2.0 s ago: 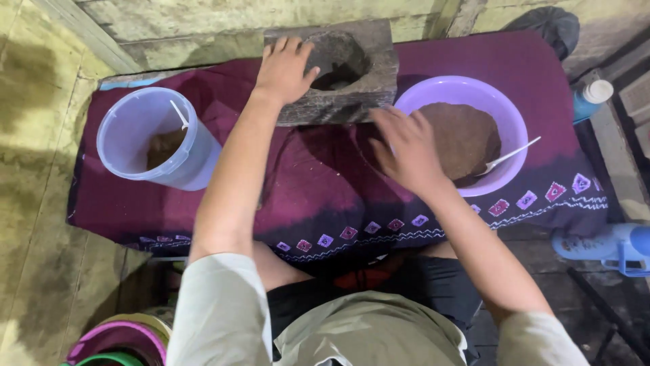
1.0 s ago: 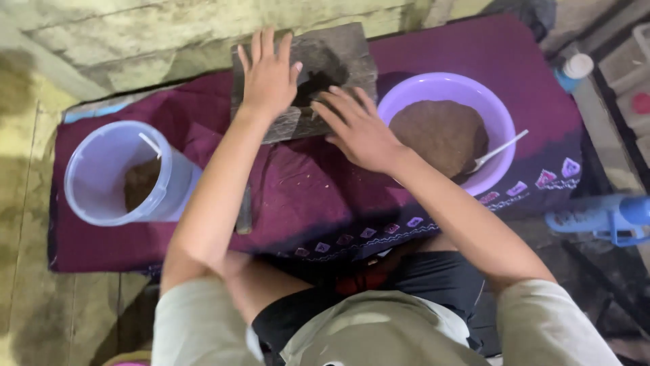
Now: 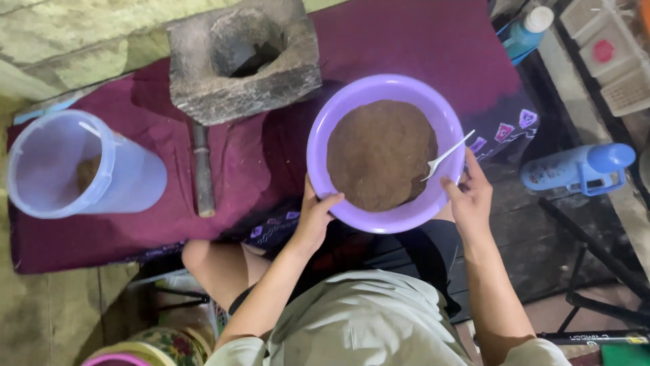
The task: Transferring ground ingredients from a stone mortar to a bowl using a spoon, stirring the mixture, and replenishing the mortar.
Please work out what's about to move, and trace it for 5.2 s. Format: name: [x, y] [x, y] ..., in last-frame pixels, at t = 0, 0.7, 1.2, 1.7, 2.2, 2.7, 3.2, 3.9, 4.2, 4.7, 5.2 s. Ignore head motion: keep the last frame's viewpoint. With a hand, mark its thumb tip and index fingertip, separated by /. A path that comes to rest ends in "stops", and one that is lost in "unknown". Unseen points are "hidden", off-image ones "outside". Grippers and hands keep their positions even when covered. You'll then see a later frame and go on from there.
purple plastic bowl of brown powder: [386, 154] [328, 205] [310, 191] [312, 182] [312, 179] [310, 175] [313, 177] [315, 179] [310, 175] stops
white plastic spoon: [445, 156] [371, 173] [340, 148] [317, 134] [351, 162] [340, 162] [346, 169] [349, 165] [343, 157] [349, 154] [315, 90]
left hand: [346, 191]/[315, 164] [306, 249]/[296, 233] [306, 245]/[296, 233] [304, 242]/[303, 243] [306, 241]/[298, 241] [302, 240]/[298, 241] [304, 241]/[307, 240] [306, 250]/[309, 244] [303, 242]/[298, 244] [303, 243]/[301, 241] [299, 233]/[301, 236]
right hand: [443, 178]/[465, 145] [374, 187]/[374, 155] [341, 162]/[345, 128] [315, 129]/[311, 113] [357, 165]/[360, 168] [352, 172]/[348, 171] [357, 174]/[359, 174] [356, 171]/[361, 170] [349, 160]/[350, 165] [364, 154]/[363, 156] [333, 86]/[338, 89]

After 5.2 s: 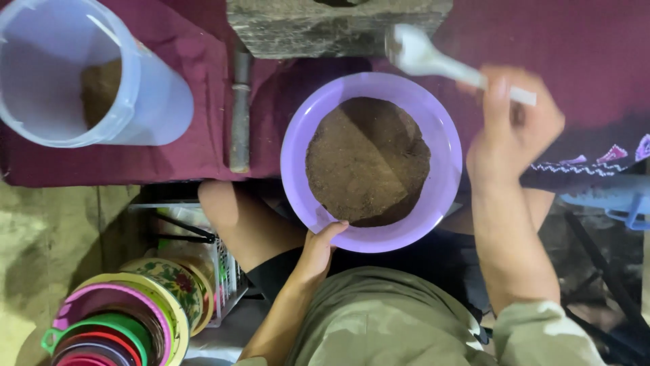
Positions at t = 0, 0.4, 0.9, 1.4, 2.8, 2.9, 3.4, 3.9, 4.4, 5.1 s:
white plastic spoon: [455, 70] [440, 6] [447, 157] [444, 175] [431, 191] [434, 193] [431, 191] [424, 192] [412, 204] [417, 197]
left hand: [346, 223]/[346, 226] [345, 222]/[343, 223] [344, 224]/[346, 226] [346, 229]/[338, 226] [347, 229]/[338, 227] [346, 228]/[338, 226] [347, 229]/[341, 223] [345, 230]/[340, 223] [340, 230]/[336, 220] [342, 231]/[334, 218]
right hand: [496, 78]/[486, 77] outside [464, 174]/[453, 172] [451, 188]/[437, 191] [434, 214]/[432, 210] [438, 217]/[436, 215] [435, 217]/[438, 211] [425, 215]/[427, 212] [420, 233]/[419, 229] [424, 221]/[424, 218]

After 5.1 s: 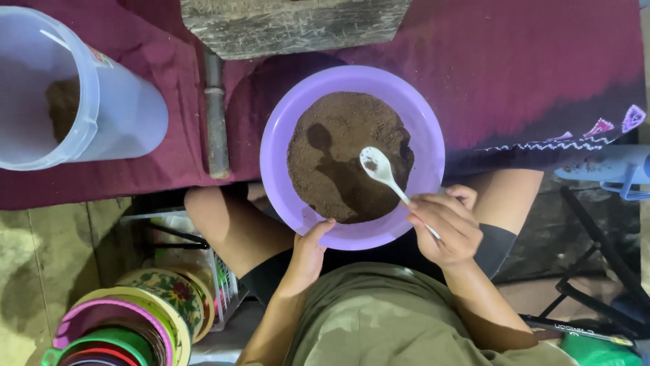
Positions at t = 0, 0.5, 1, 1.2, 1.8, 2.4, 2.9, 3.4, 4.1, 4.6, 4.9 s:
white plastic spoon: [397, 189] [396, 184] outside outside [430, 166] [425, 175] [412, 170] [386, 182] [378, 189] [389, 163] outside
left hand: [332, 227]/[324, 214] [334, 222]/[327, 212] [332, 217]/[328, 216] [332, 219]/[333, 208] [334, 226]/[326, 217] [335, 224]/[329, 220] [336, 226]/[331, 224] [340, 224]/[335, 224] [338, 228]/[333, 225] [343, 219]/[335, 209] [336, 218]/[333, 223]
right hand: [405, 213]/[406, 210] [406, 213]/[407, 209] outside outside [437, 185]/[427, 185] [426, 186]/[423, 186] [429, 190]/[407, 189] [399, 201]/[392, 198] [388, 207]/[381, 205] [403, 186]/[401, 177] [367, 14]/[365, 7]

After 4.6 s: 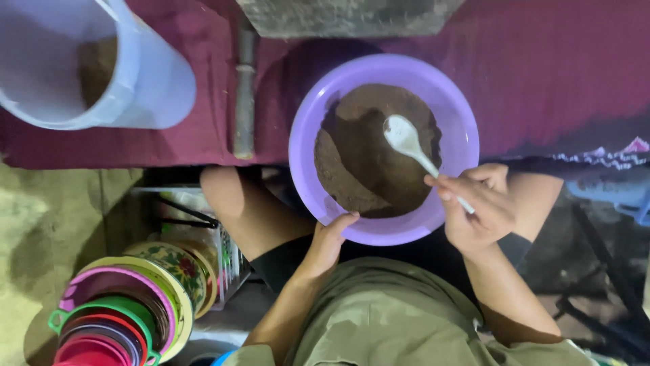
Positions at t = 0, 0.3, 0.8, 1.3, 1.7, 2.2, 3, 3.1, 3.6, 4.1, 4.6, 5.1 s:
white plastic spoon: [426, 163] outside [465, 67] [446, 147] [437, 125] [406, 147] [436, 143] [434, 138] [427, 137] [401, 180] [444, 167] [434, 148]
left hand: [362, 214]/[352, 204] [356, 212]/[352, 218] [356, 212]/[348, 211] [355, 215]/[360, 220] [362, 218]/[357, 213] [361, 220]/[355, 214] [360, 218]/[353, 208] stops
right hand: [438, 187]/[436, 178] [437, 6]/outside [479, 93]/[471, 89] [453, 166]/[444, 162] [449, 138]/[443, 141] [421, 162]/[410, 165] [449, 150]/[441, 151] [446, 143]/[440, 144] [427, 137]/[428, 142] [411, 186]/[397, 189] [454, 173]/[450, 179] [429, 145]/[431, 146]

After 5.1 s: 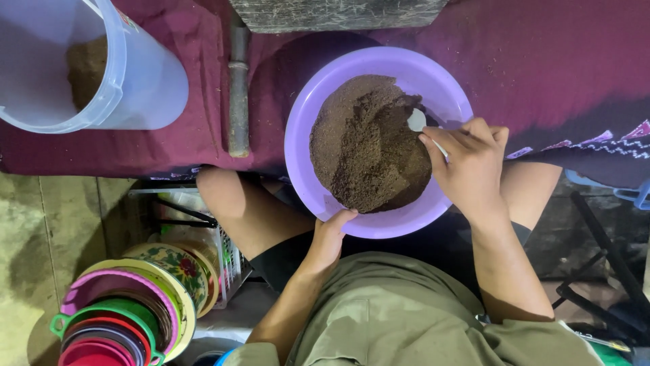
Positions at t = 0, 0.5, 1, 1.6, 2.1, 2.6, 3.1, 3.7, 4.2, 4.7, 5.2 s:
white plastic spoon: [430, 136] [447, 144] [487, 142] outside [497, 127] [450, 140] [433, 153] [392, 145] [412, 176] [390, 150] [419, 88]
left hand: [356, 214]/[348, 203] [354, 216]/[349, 207] [347, 227]/[355, 212] [354, 208]/[351, 211] [351, 208]/[346, 214] [350, 209]/[349, 213] [353, 212]/[344, 206] [353, 213]/[347, 203] [355, 214]/[349, 204] [359, 215]/[354, 205] [357, 213]/[349, 217]
right hand: [424, 133]/[426, 134] [444, 148]/[448, 144] [490, 144]/[495, 134] outside [500, 128]/[513, 131] [470, 145]/[451, 143] [428, 154]/[433, 160] [391, 143]/[395, 147] [404, 177]/[410, 182] [376, 147]/[387, 155] [419, 85]/[416, 84]

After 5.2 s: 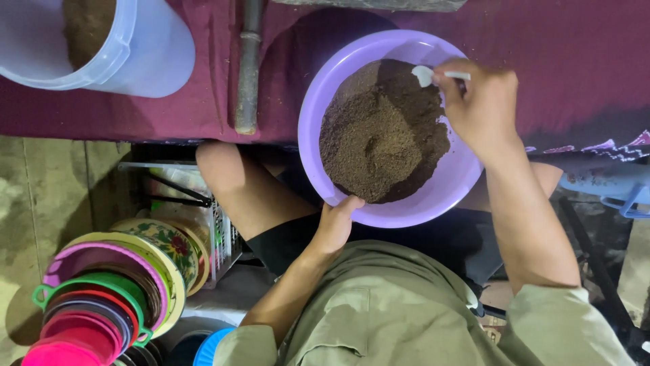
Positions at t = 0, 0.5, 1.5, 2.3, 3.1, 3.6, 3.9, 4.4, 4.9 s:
white plastic spoon: [439, 75] [405, 71] [428, 109] [391, 180] [441, 123] [404, 178] [447, 156] [421, 148] [406, 125]
right hand: [439, 72]/[436, 71] [393, 79]/[389, 80] [420, 109]/[418, 112] [408, 186]/[392, 188] [444, 126]/[440, 129] [414, 180]/[399, 187] [449, 153]/[452, 164] [412, 147]/[416, 151] [395, 124]/[402, 129]

